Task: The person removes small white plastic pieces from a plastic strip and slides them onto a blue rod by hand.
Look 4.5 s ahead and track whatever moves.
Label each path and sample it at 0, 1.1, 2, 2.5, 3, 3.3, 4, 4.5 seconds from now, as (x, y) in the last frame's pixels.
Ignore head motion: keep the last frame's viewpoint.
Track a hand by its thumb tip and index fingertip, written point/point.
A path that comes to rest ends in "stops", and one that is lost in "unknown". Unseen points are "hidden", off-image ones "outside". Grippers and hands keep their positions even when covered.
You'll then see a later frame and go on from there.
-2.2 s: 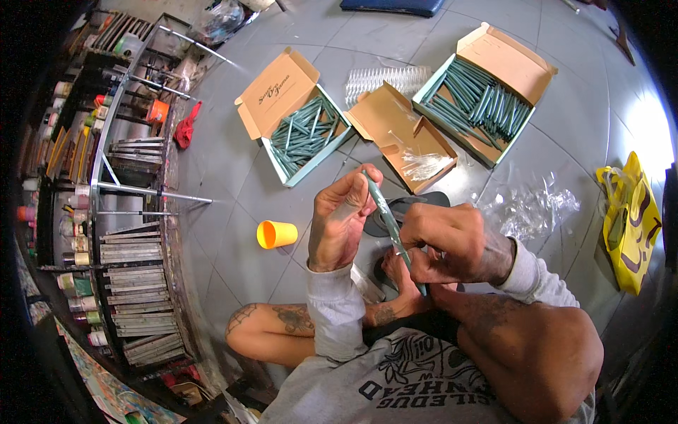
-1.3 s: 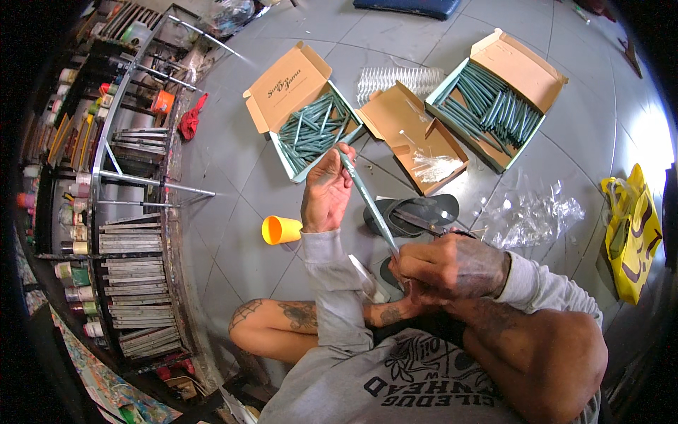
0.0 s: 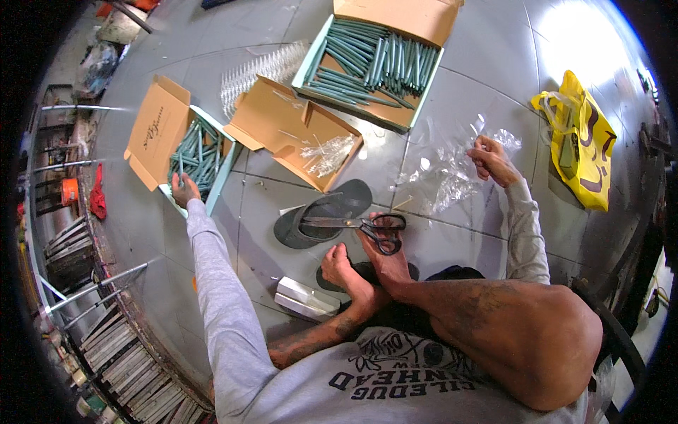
teal pen-like rod: hidden hidden (290, 268) (295, 250) (306, 289) (298, 410) (293, 406) (307, 281)
clear plastic strip with white pieces: hidden hidden hidden (313, 137) (306, 130) (308, 120) (322, 197) (326, 221)
left hand: (182, 171)/(175, 172) (315, 138)/(315, 133) (237, 243)/(258, 268) (297, 238)/(305, 228) (312, 271)/(329, 266) (298, 391)/(296, 385) (276, 398)/(296, 357) (323, 260)/(312, 258)
right hand: (472, 153)/(479, 155) (380, 97)/(384, 95) (312, 259)/(321, 265) (318, 141)/(318, 136) (316, 127)/(313, 120) (323, 128)/(322, 116) (318, 194)/(306, 187) (322, 237)/(320, 238)

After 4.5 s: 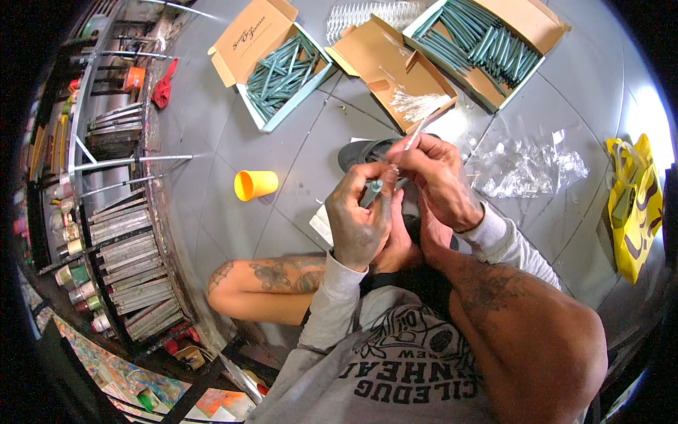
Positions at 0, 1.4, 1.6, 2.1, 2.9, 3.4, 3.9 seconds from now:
teal pen-like rod: (371, 192) (293, 308) (252, 301) (247, 197) (212, 219) (207, 201) (216, 217)
clear plastic strip with white pieces: (410, 142) (350, 298) (359, 289) (326, 193) (290, 214) (316, 194) (336, 230)
left hand: (395, 175)/(384, 172) (331, 304)/(325, 304) (296, 306)/(288, 316) (285, 212)/(281, 213) (292, 231)/(287, 183) (296, 201)/(292, 167) (319, 234)/(318, 215)
right hand: (401, 156)/(397, 158) (373, 305)/(372, 294) (397, 300)/(403, 292) (319, 213)/(319, 188) (317, 219)/(302, 248) (340, 197)/(323, 187) (347, 223)/(344, 214)

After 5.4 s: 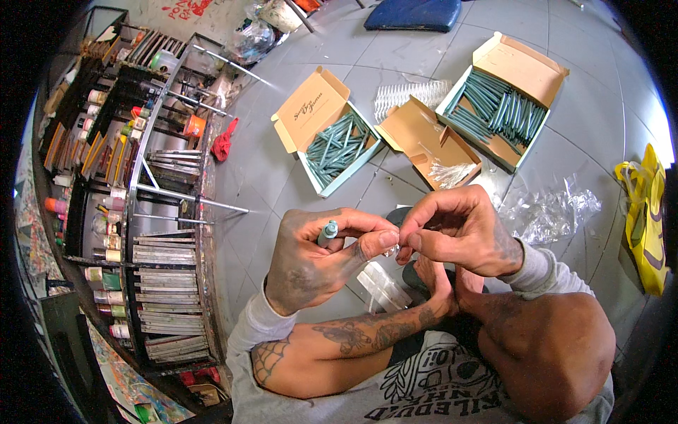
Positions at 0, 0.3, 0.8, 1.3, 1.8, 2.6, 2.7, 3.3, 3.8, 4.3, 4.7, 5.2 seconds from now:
teal pen-like rod: (326, 236) (328, 238) (341, 245) (326, 250) (325, 254) (329, 263) (327, 262) (325, 254) (322, 249) (313, 249) (315, 261) (316, 264)
clear plastic strip with white pieces: (395, 246) (398, 247) (408, 247) (396, 240) (399, 240) (395, 228) (395, 226) (402, 220) (401, 219) (399, 212) stops
left hand: (387, 241)/(383, 234) (388, 242)/(388, 233) (400, 243)/(400, 236) (387, 236)/(391, 225) (389, 232)/(393, 223) (383, 226)/(388, 212) (382, 224)/(387, 211) (395, 235)/(387, 214) (386, 225)/(387, 211) (381, 225)/(376, 212) (390, 226)/(388, 215) (391, 225)/(392, 214)
right hand: (412, 240)/(408, 243) (411, 240)/(407, 242) (414, 246)/(418, 242) (414, 248)/(410, 242) (417, 240)/(411, 240) (409, 245)/(415, 232) (409, 246)/(415, 231) (412, 235)/(418, 223) (413, 236)/(416, 222) (414, 218)/(423, 192) (413, 219)/(423, 201) (418, 218)/(421, 201)

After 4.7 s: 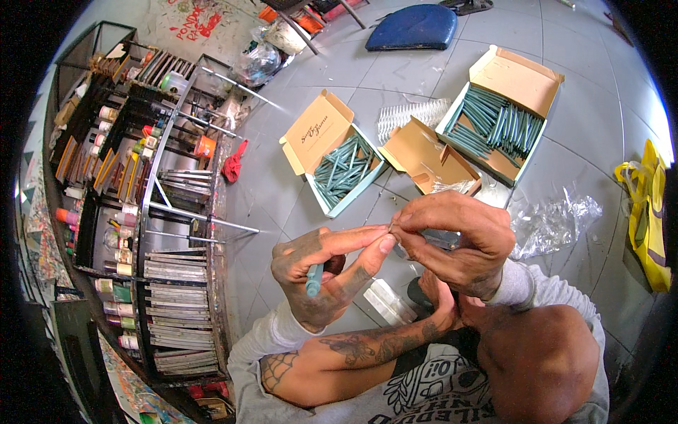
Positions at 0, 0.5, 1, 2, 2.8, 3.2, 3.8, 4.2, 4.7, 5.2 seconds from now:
teal pen-like rod: (316, 275) (317, 278) (318, 278) (317, 274) (320, 276) (317, 273) (322, 275) (326, 275) (334, 269) (350, 275)
clear plastic strip with white pieces: (393, 231) (394, 231) (394, 233) (392, 229) (395, 230) (394, 229) (397, 231) (404, 231) (405, 242) (412, 242)
left hand: (382, 244)/(380, 234) (383, 243)/(383, 233) (382, 246)/(379, 232) (381, 246)/(376, 232) (385, 246)/(382, 234) (380, 244)/(374, 231) (387, 248)/(382, 232) (389, 248)/(384, 218) (404, 268)/(395, 238) (406, 262)/(401, 253)
right hand: (403, 237)/(409, 221) (406, 236)/(407, 221) (409, 237)/(405, 226) (404, 230)/(407, 219) (405, 232)/(406, 221) (407, 233)/(409, 220) (410, 233)/(410, 221) (413, 238)/(413, 226) (414, 241)/(418, 225) (422, 230)/(428, 218)

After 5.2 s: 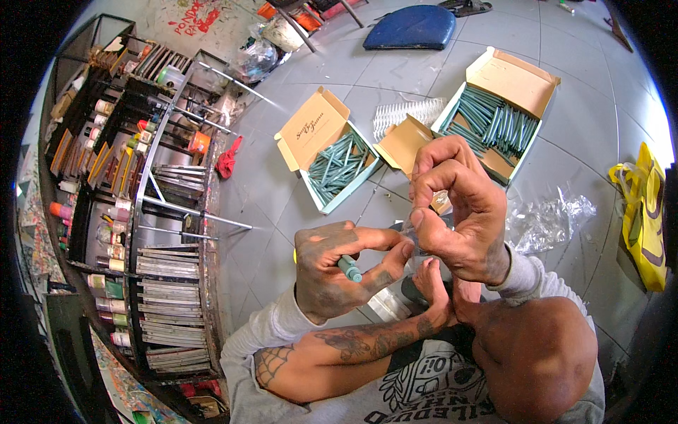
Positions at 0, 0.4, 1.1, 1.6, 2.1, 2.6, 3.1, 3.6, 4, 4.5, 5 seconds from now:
teal pen-like rod: (347, 266) (344, 268) (324, 242) (326, 241) (341, 211) (350, 208) (368, 211) (368, 221) (368, 210) (372, 219) (373, 210)
clear plastic strip with white pieces: (410, 232) (400, 221) (389, 211) (387, 206) (412, 185) (389, 210) (384, 223) (376, 219) (375, 217) (371, 220) (374, 212)
left hand: (404, 253)/(398, 243) (388, 233)/(391, 232) (378, 225)/(372, 218) (381, 221)/(376, 210) (328, 186)/(362, 174) (326, 193)/(346, 168) (354, 203)/(355, 176) (328, 204)/(344, 180) (322, 202)/(336, 177) (331, 197)/(343, 172) (322, 191)/(341, 166)
right hand: (420, 220)/(426, 207) (416, 213)/(416, 189) (403, 224)/(403, 217) (397, 221)/(397, 209) (423, 186)/(418, 182) (401, 212)/(399, 203) (391, 220)/(387, 209) (386, 216)/(380, 213) (381, 219)/(380, 213) (380, 217)/(376, 214) (380, 207)/(380, 208)

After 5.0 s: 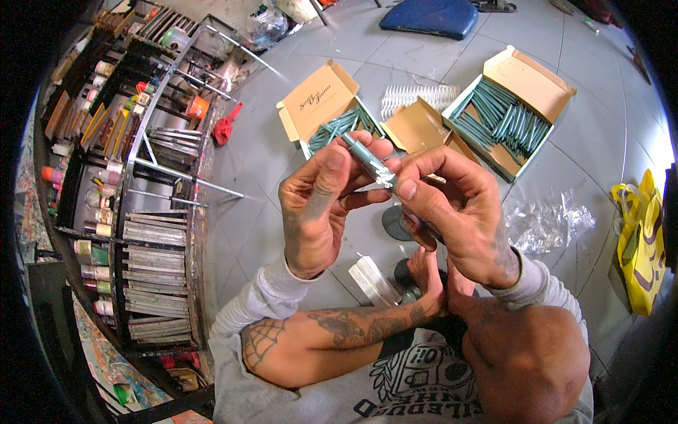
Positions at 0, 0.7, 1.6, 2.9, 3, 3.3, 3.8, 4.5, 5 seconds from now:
teal pen-like rod: (394, 185) (395, 187) (396, 187) (401, 177) (399, 175) (399, 177) (386, 163) (301, 184) (297, 198)
clear plastic strip with white pieces: (395, 188) (394, 185) (395, 184) (401, 179) (399, 177) (401, 178) (405, 169) (412, 167) (388, 200)
left hand: (341, 157)/(362, 133) (336, 156)/(357, 130) (350, 164)/(359, 130) (362, 153)/(365, 128) (362, 151)/(364, 127) (356, 152)/(364, 123) (340, 146)/(344, 115) (340, 177)/(348, 147) (366, 194)/(366, 166)
right hand: (404, 183)/(400, 185) (405, 182)/(403, 186) (406, 183)/(404, 184) (411, 181)/(413, 182) (410, 181)/(413, 180) (407, 174)/(413, 180) (416, 169)/(415, 172) (427, 181)/(434, 168) (409, 206)/(411, 199)

